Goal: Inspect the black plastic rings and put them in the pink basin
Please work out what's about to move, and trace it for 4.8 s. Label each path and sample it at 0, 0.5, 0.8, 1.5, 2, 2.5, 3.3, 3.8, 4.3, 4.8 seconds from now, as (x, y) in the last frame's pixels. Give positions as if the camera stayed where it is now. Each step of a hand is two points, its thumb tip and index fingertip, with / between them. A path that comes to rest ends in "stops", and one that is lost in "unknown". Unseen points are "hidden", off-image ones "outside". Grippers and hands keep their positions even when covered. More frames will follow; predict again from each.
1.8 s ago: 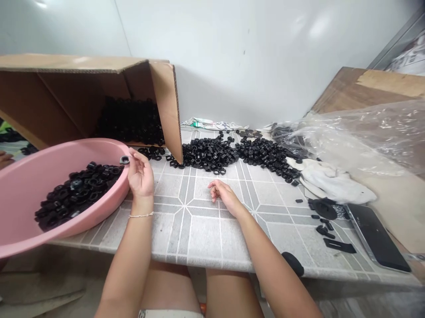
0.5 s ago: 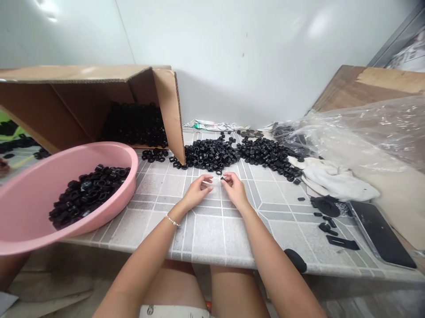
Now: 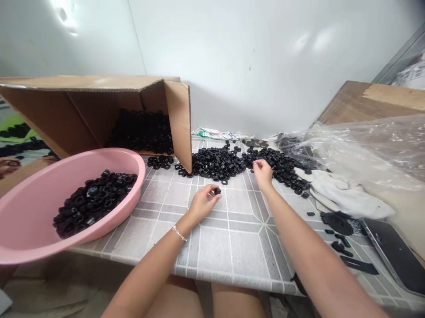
black plastic cap: hidden (260, 165) (249, 168) (220, 190) (222, 190) (221, 189) (223, 189) hidden hidden hidden
left hand: (220, 196)/(219, 189) (217, 198)/(218, 190) (215, 194)/(216, 187) (220, 194)/(216, 187) (219, 194)/(215, 188) (219, 194)/(216, 190) (220, 192)/(216, 188) (221, 192)/(218, 190) (221, 192)/(217, 190) (215, 187)/(213, 186)
right hand: (253, 163)/(252, 166) (259, 166)/(259, 165) (249, 168)/(250, 164) (223, 189)/(221, 187) (223, 188)/(220, 188) (220, 191)/(219, 189) (222, 192)/(224, 186) (220, 192)/(221, 190) (230, 183)/(226, 197) (224, 189)/(221, 185)

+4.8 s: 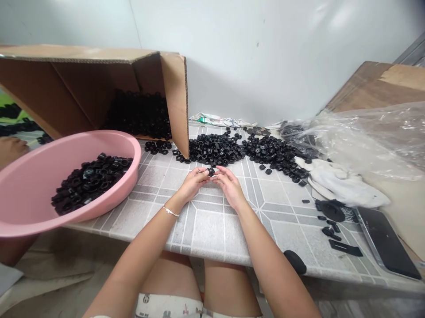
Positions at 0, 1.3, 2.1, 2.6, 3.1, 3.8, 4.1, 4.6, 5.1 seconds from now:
black plastic ring: (211, 171) (217, 180) (218, 179) (217, 178) (216, 177) (216, 180) (216, 178) (177, 149) hidden
left hand: (210, 172)/(208, 172) (218, 179)/(215, 181) (220, 181)/(216, 179) (219, 180)/(216, 178) (219, 180)/(216, 179) (218, 178)/(214, 181) (220, 179)/(215, 179) (180, 153)/(175, 146) (156, 148)/(159, 144)
right hand: (219, 174)/(216, 171) (219, 173)/(216, 185) (221, 172)/(218, 187) (221, 171)/(219, 186) (220, 173)/(216, 184) (218, 176)/(218, 184) (219, 174)/(219, 185) (226, 171)/(216, 175) (220, 172)/(214, 178)

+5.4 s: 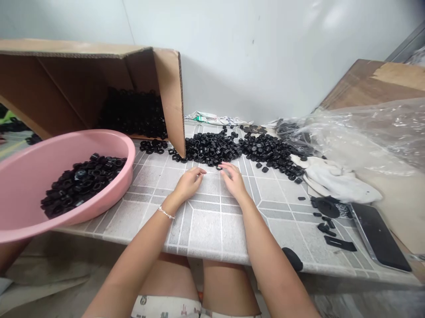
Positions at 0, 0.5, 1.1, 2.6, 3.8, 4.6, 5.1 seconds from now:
black plastic ring: (219, 167) (209, 177) (207, 175) (209, 172) (212, 176) (214, 174) (209, 169)
black plastic cap: (265, 170) (265, 170) (264, 170) (216, 175) hidden hidden hidden
left hand: (202, 175)/(207, 175) (213, 183)/(214, 174) (207, 180)/(210, 170) (213, 177)/(211, 170) (214, 180)/(213, 175) (213, 178)/(214, 174) (209, 173)/(209, 169)
right hand: (222, 172)/(218, 169) (214, 174)/(212, 175) (260, 175)/(261, 168) (226, 166)/(217, 179) (214, 179)/(216, 176) (227, 166)/(220, 174) (220, 170)/(215, 173)

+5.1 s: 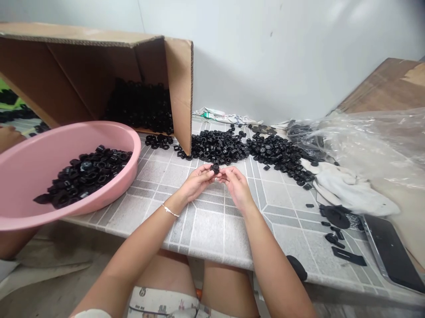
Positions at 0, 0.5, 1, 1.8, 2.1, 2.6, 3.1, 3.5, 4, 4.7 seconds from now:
black plastic ring: (215, 169) (214, 169) (217, 177) (210, 163) (139, 144) hidden hidden hidden hidden hidden
black plastic ring: hidden hidden hidden hidden hidden hidden (225, 165) (221, 175) (211, 173) (219, 179)
left hand: (215, 173)/(215, 168) (214, 172)/(212, 168) (219, 177)/(221, 180) (211, 168)/(207, 161) (129, 145)/(147, 141) (130, 147)/(134, 132) (192, 155)/(205, 161) (222, 178)/(221, 177) (214, 170)/(212, 171) (221, 178)/(220, 178)
right hand: (226, 170)/(221, 173) (231, 166)/(219, 165) (219, 177)/(218, 181) (227, 167)/(221, 178) (221, 175)/(221, 177) (218, 179)/(219, 182) (226, 163)/(227, 162) (218, 179)/(220, 178) (265, 165)/(266, 163) (224, 181)/(223, 176)

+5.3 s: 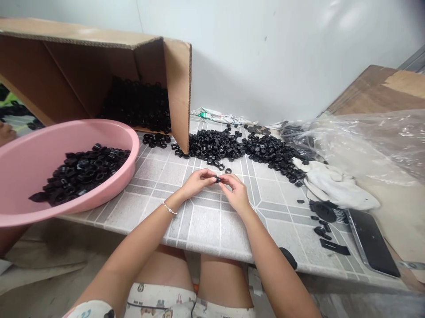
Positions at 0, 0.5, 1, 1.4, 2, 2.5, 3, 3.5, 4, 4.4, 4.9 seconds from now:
black plastic ring: (217, 179) (218, 181) (217, 181) (220, 180) (219, 177) (220, 178) (221, 179) (218, 172) (223, 176) (219, 188) (214, 202)
left hand: (219, 180)/(217, 178) (218, 181)/(216, 181) (218, 179)/(215, 184) (223, 183)/(226, 178) (222, 180)/(223, 178) (221, 177)/(220, 177) (223, 181)/(223, 177) (218, 174)/(216, 171) (218, 174)/(215, 174) (213, 180)/(219, 177) (221, 201)/(223, 188)
right hand: (220, 183)/(217, 178) (217, 183)/(217, 181) (218, 183)/(218, 181) (219, 183)/(220, 175) (221, 182)/(217, 175) (220, 182)/(215, 175) (226, 178)/(224, 182) (229, 174)/(221, 173) (232, 174)/(222, 180) (220, 180)/(214, 180) (233, 174)/(228, 176)

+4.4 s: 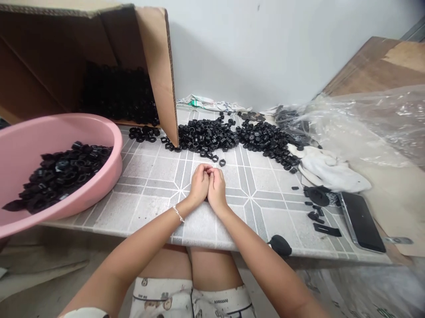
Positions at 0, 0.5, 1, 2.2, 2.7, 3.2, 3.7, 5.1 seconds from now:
black plastic ring: (212, 183) (207, 197) (208, 165) (213, 174) (213, 174) (214, 174) (213, 175) hidden
black plastic ring: (222, 163) (222, 163) (222, 163) (222, 163) (222, 163) (222, 163) (222, 163) (224, 174)
left hand: (206, 174)/(212, 171) (215, 196)/(217, 182) (211, 172)/(213, 164) (219, 180)/(213, 177) (218, 179)/(210, 176) (215, 174)/(210, 179) (218, 182)/(215, 175) (211, 182)/(217, 171)
right hand: (213, 174)/(207, 175) (227, 167)/(222, 169) (221, 169)/(218, 167) (218, 169)/(215, 180) (218, 168)/(214, 182) (214, 173)/(215, 181) (218, 170)/(215, 181) (215, 171)/(219, 174)

